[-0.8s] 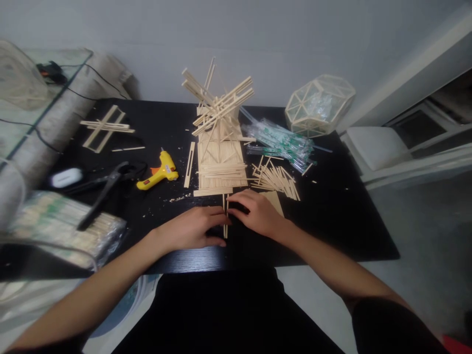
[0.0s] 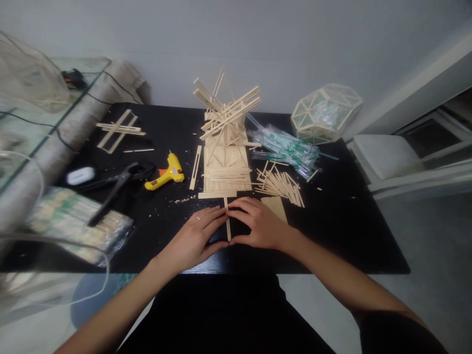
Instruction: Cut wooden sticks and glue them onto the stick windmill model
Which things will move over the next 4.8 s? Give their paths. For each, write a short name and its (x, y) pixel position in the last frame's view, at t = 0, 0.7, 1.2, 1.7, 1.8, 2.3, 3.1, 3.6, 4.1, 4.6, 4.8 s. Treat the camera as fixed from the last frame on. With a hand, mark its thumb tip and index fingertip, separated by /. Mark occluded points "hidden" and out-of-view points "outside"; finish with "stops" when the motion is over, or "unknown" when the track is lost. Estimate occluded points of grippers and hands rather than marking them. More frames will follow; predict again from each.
yellow hot glue gun: (170, 172) (170, 172) (170, 172) (170, 172) (170, 171) (159, 172) (197, 196) stops
left hand: (226, 242)/(231, 216) (223, 238)/(229, 218) (220, 233)/(226, 220) (164, 183)/(161, 169) (166, 184)/(164, 169) (163, 182)/(157, 177) (202, 202)/(194, 207) (205, 201)/(197, 207) stops

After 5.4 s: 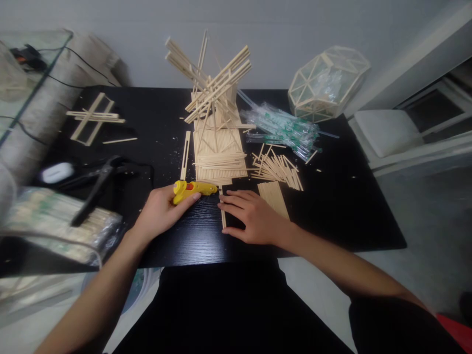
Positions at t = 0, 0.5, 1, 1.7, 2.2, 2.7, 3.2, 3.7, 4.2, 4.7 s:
yellow hot glue gun: (192, 189) (193, 187) (191, 190) (192, 187) (191, 190) (190, 190) (190, 190) (191, 190) (191, 188) (178, 180)
left hand: (199, 195)/(188, 201) (199, 194)/(189, 200) (199, 197)/(186, 204) (198, 194)/(189, 200) (198, 199)/(189, 203) (197, 198)/(189, 202) (197, 197)/(187, 203) (197, 198)/(189, 201) (198, 195)/(191, 198) (187, 188)/(181, 188)

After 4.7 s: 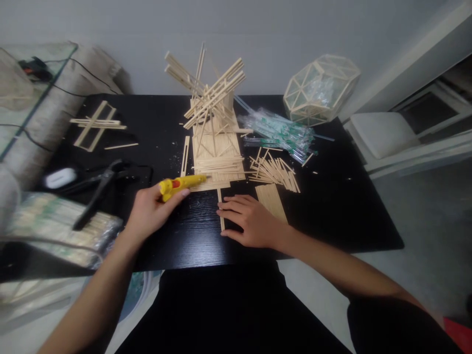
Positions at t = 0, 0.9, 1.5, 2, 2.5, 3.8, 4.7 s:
yellow hot glue gun: (178, 184) (158, 174) stops
left hand: (186, 191)/(181, 191) (206, 210)/(205, 202) (218, 229)/(223, 203) (219, 231)/(223, 198) stops
right hand: (221, 232)/(215, 215) (222, 232)/(216, 214) (222, 232)/(215, 216) (227, 229)/(219, 210) (227, 222)/(220, 204) stops

